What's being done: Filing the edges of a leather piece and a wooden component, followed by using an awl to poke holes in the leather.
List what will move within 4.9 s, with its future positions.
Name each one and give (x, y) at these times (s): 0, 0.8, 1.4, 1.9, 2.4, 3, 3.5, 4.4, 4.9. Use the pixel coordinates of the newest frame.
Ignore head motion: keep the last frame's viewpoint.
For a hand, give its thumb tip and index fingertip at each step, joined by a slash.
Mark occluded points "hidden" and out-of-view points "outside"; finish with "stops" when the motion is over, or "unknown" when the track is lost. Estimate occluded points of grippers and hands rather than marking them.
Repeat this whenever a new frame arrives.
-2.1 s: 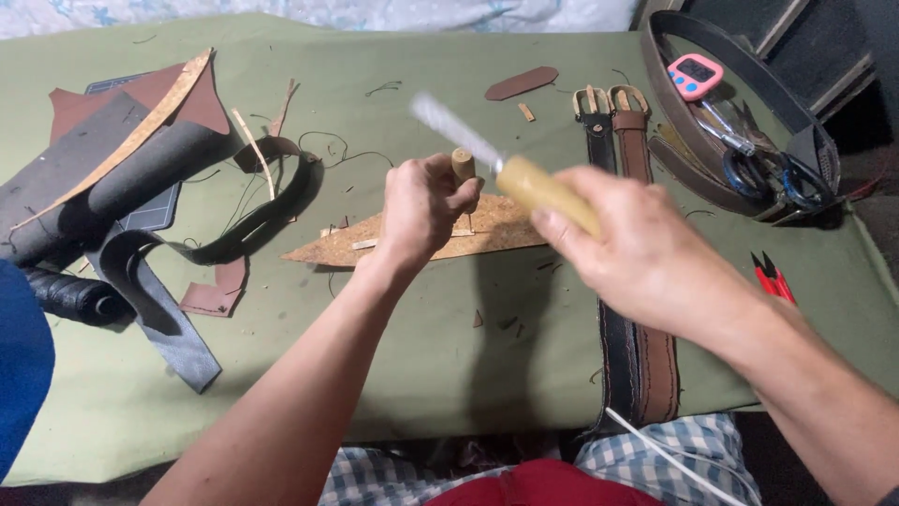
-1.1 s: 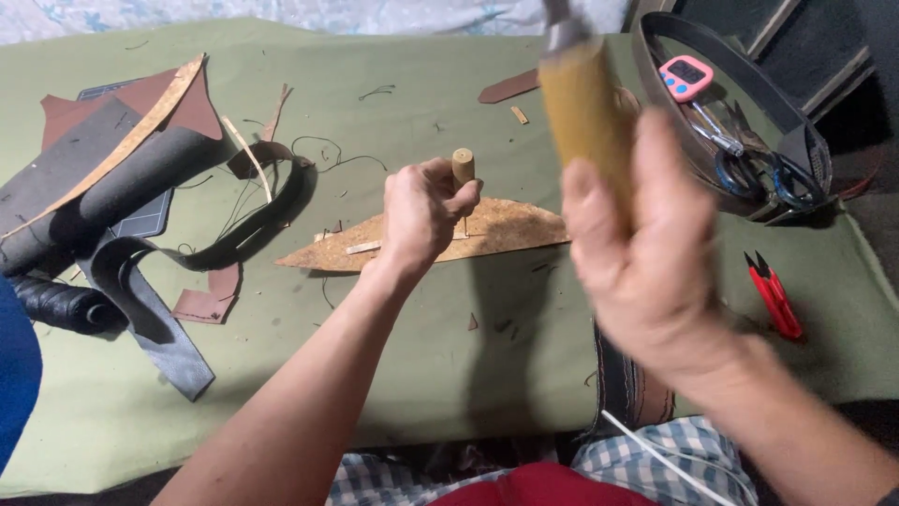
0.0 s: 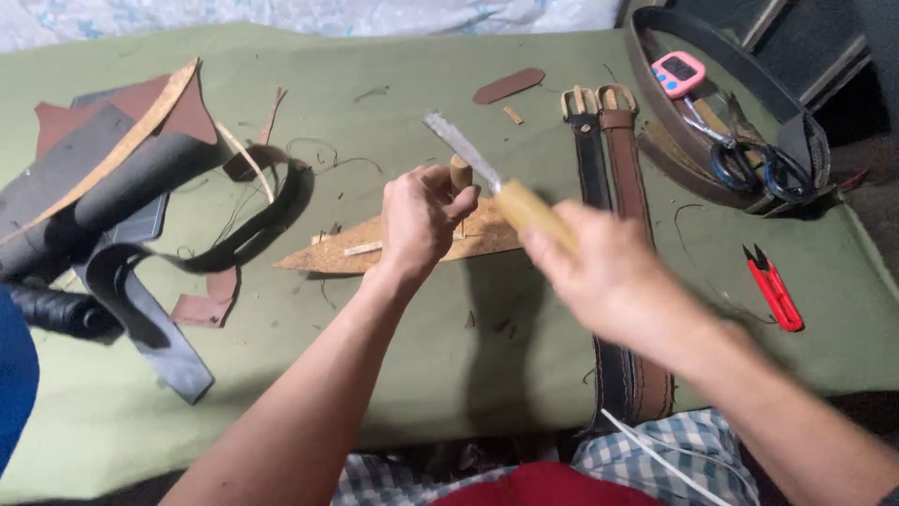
flat chisel with yellow wooden handle: (511, 200) (499, 204) (546, 143) (514, 164) (506, 202) (536, 138) (500, 212) (582, 158) (508, 118)
right hand: (527, 228)/(550, 250) (521, 236)/(548, 249) (629, 179)/(585, 155) (520, 230)/(564, 252) (514, 254)/(536, 239) (543, 200)/(582, 162) (524, 220)/(540, 222) (572, 224)/(582, 241) (519, 175)/(540, 189)

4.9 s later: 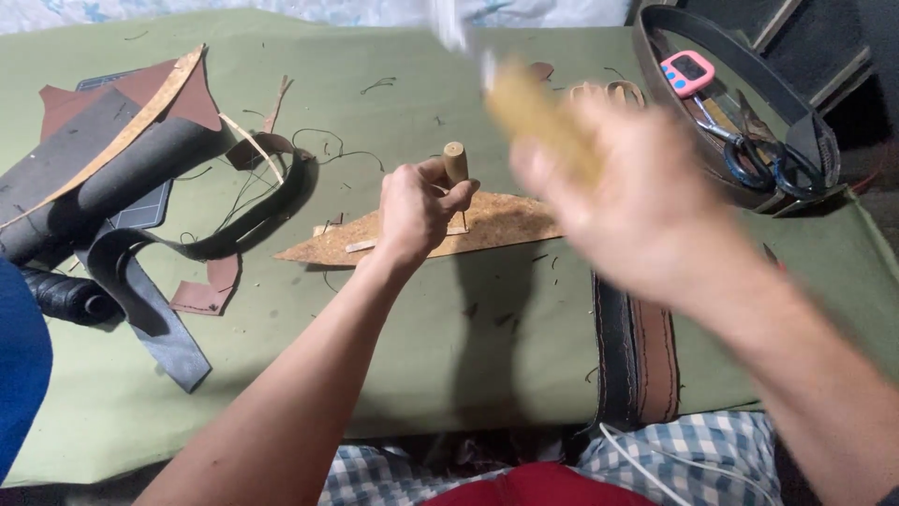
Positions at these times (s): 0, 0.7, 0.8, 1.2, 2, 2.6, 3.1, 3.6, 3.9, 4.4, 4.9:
flat chisel with yellow wooden handle: (515, 98) (521, 145) (508, 190) (528, 138) (505, 176) (537, 136) (534, 132) (508, 203) (570, 175) (564, 233) (562, 233)
awl with round wooden handle: (457, 169) (462, 168) (463, 170) (461, 169) (460, 172) (462, 174) (463, 176) (468, 184) (457, 182) (463, 188) (469, 197)
thin short leather strip: (368, 245) (374, 245) (376, 245) (376, 244) (374, 245) (375, 243) (377, 244) (380, 243) (374, 244) (384, 243) (387, 240)
left hand: (471, 186)/(464, 195) (471, 188)/(457, 203) (474, 188)/(463, 199) (475, 188)/(460, 203) (474, 192)/(460, 205) (473, 192)/(458, 207) (471, 197)/(454, 213) (476, 198)/(461, 212) (468, 206)/(459, 210) (480, 220)/(467, 220) (480, 223)/(472, 223)
right hand: (526, 157)/(547, 173) (581, 163)/(561, 180) (515, 236)/(546, 243) (542, 186)/(574, 209) (522, 215)/(561, 223) (524, 204)/(560, 180) (609, 174)/(583, 157) (515, 243)/(540, 226) (568, 224)/(577, 243) (567, 269)/(585, 269) (564, 268)/(585, 267)

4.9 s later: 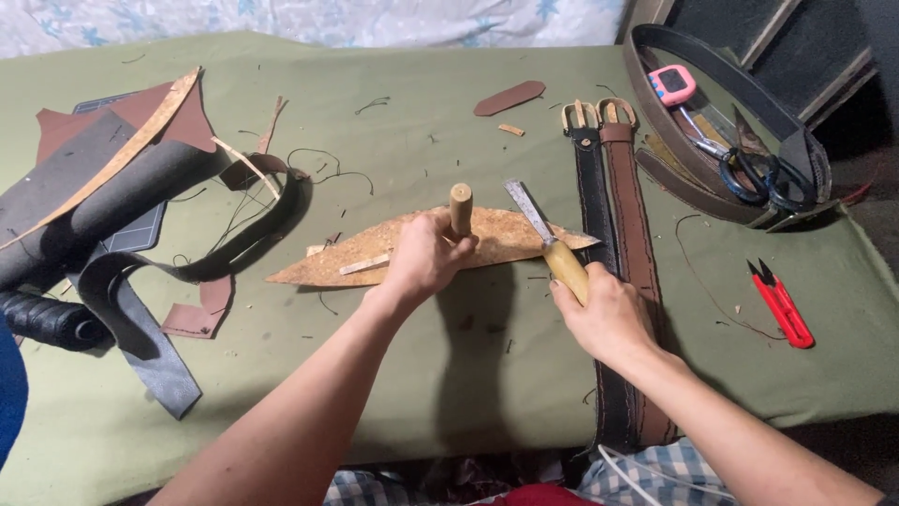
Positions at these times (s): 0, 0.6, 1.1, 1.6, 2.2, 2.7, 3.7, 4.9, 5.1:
flat chisel with yellow wooden handle: (555, 252) (558, 251) (557, 249) (556, 250) (556, 250) (513, 185) (499, 212) stops
awl with round wooden handle: (461, 216) (464, 211) (452, 204) (439, 209) (434, 209) (449, 216) stops
leaf-shaped tan cork-textured piece: (478, 239) (478, 239) (478, 239) (460, 239) (461, 241) (379, 261) stops
thin short leather strip: (379, 260) (381, 259) (379, 260) (373, 276) (378, 280) (377, 282) (378, 282) (373, 286) (373, 288)
left hand: (472, 243)/(465, 243) (470, 246)/(464, 243) (460, 240)/(463, 239) (447, 240)/(455, 234) (451, 241)/(460, 240) (457, 238)/(460, 242) (463, 236)/(464, 242) (465, 256)/(460, 245) (459, 263)/(456, 252)
right hand: (557, 286)/(579, 285) (556, 287)/(578, 286) (558, 287)/(579, 285) (556, 287)/(577, 286) (559, 288)/(579, 287) (517, 225)/(531, 233) (500, 241)/(515, 242) (496, 247)/(515, 237) (496, 249)/(512, 238)

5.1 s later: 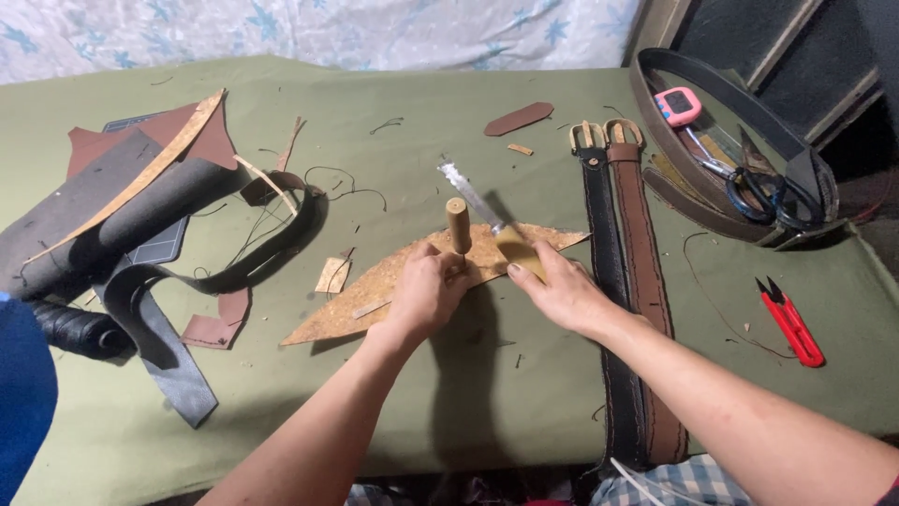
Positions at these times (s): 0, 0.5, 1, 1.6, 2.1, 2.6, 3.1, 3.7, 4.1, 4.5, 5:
flat chisel with yellow wooden handle: (507, 236) (529, 236) (482, 201) stops
awl with round wooden handle: (459, 231) (457, 228) (454, 234) (488, 238) (490, 227) (494, 222) (507, 234) (470, 236) (490, 244) (475, 272) (485, 264)
thin short leather strip: (384, 302) (388, 300) (388, 298) (386, 305) (387, 300) (387, 297) (388, 302) (388, 304) (379, 305) (430, 210) (431, 208)
left hand: (469, 279)/(466, 268) (469, 269)/(466, 263) (462, 271)/(469, 266) (469, 275)/(463, 268) (468, 274)/(465, 265) (467, 277)/(464, 267) (464, 280)/(464, 268) (465, 276)/(460, 269) (464, 260)/(458, 250) (436, 218)/(430, 190) (438, 221)/(440, 213)
right hand: (505, 265)/(520, 255) (540, 263)/(557, 250) (480, 200)/(472, 234) (471, 197)/(476, 228) (470, 228)/(475, 238) (480, 221)/(479, 229) (498, 218)/(494, 235) (467, 237)/(466, 243) (493, 250)/(480, 236) (478, 295)/(487, 260) (491, 269)/(469, 282)

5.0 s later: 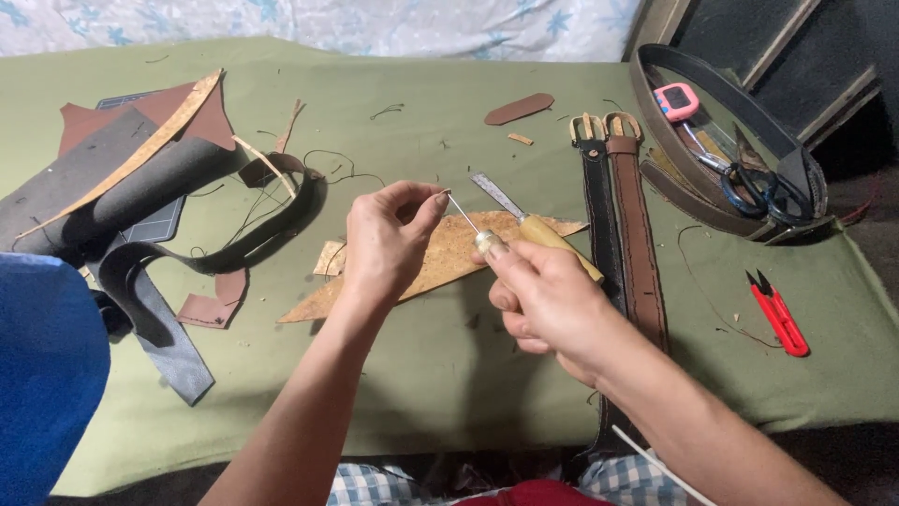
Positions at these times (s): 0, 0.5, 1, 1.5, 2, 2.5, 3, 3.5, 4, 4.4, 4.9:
awl with round wooden handle: (487, 245) (489, 249) (486, 241) (502, 236) (511, 234) (493, 247) (493, 241) (482, 243) (480, 230) (481, 232) (487, 258)
thin short leather strip: (434, 190) (436, 188) (439, 186) (467, 166) (484, 132) (452, 161) (470, 161) (467, 177) hidden hidden hidden
left hand: (441, 203)/(442, 195) (441, 208)/(441, 205) (435, 198)/(439, 189) (435, 176)/(438, 177) (431, 190)/(433, 199) (413, 207)/(409, 216) (432, 188)/(424, 169) (433, 170)/(438, 164) (426, 180)/(439, 163) (426, 189)/(436, 184) (443, 220)/(442, 217)
right hand: (493, 249)/(471, 263) (486, 258)/(484, 263) (483, 239)/(477, 252) (493, 263)/(489, 223) (520, 259)/(508, 216) (503, 265)/(481, 226) (491, 260)/(480, 221) (478, 258)/(475, 258) (492, 225)/(438, 253) (493, 227)/(438, 258) (491, 243)/(471, 275)

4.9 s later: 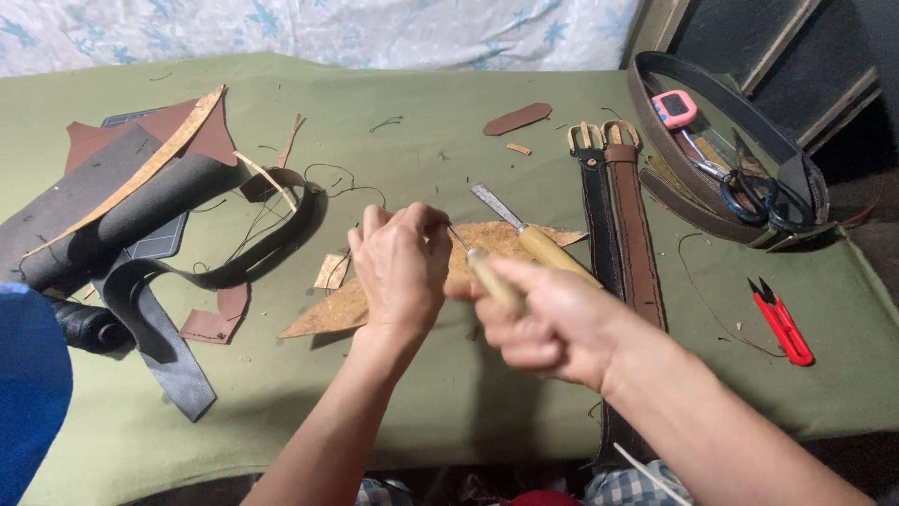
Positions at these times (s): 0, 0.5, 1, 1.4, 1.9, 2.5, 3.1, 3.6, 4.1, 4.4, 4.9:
awl with round wooden handle: (485, 270) (482, 253) (495, 270) (526, 279) (509, 279) (496, 258) (490, 262) (482, 260) (472, 256) stops
thin short leather strip: hidden (403, 292) (395, 302) (417, 307) (421, 329) (376, 286) (375, 297) (374, 299) (374, 298) (370, 304) (365, 311)
left hand: (441, 232)/(441, 228) (405, 224)/(402, 212) (429, 226)/(420, 215) (458, 254)/(462, 253) (462, 267)/(459, 264) (453, 280)/(461, 283) (452, 286)/(463, 282) (443, 282)/(461, 281) (446, 283)/(461, 284) (449, 279)/(452, 274) (436, 291)/(448, 287)
right hand: (488, 256)/(469, 287) (482, 268)/(474, 282) (493, 283)/(486, 306) (533, 295)/(535, 269) (514, 280)/(505, 268) (505, 258)/(499, 249) (497, 259)/(492, 251) (485, 256)/(494, 258) (475, 242)/(489, 242) (471, 243)/(474, 240) (477, 247)/(478, 232)

